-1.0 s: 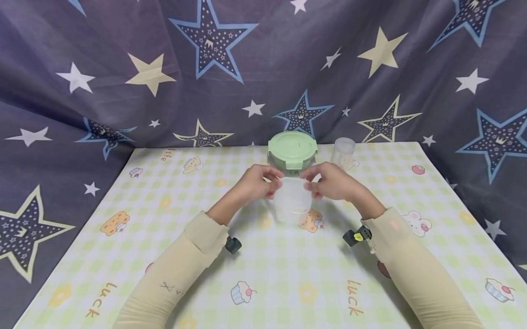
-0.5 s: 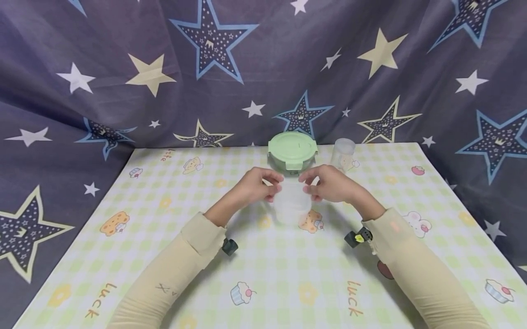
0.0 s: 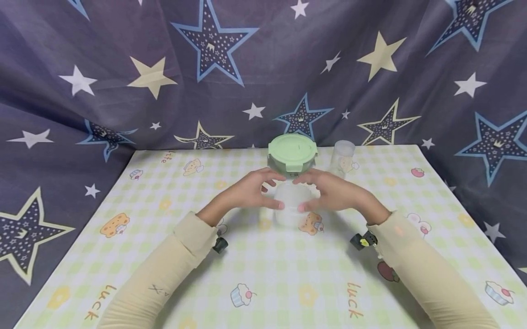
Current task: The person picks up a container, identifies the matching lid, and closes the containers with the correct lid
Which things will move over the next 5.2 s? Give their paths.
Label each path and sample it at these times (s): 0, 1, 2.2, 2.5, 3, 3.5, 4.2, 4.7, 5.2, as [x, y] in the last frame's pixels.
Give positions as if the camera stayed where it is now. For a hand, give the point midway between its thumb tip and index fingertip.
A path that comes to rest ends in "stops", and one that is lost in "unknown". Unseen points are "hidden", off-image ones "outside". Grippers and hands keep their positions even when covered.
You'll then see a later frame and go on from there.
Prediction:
translucent square plastic lid: [291, 195] [291, 199] [291, 201] [291, 201] [290, 202] [291, 200] [277, 191] [252, 171] [248, 163]
small clear square plastic container: [290, 217] [290, 217] [290, 217] [290, 217] [290, 217] [290, 217] [277, 205] [253, 183] [248, 174]
left hand: [278, 191] [276, 197] [277, 198] [276, 199] [275, 198] [276, 198] [265, 192] [241, 174] [237, 165]
right hand: [290, 194] [290, 202] [290, 204] [289, 205] [289, 204] [291, 204] [277, 192] [253, 173] [248, 165]

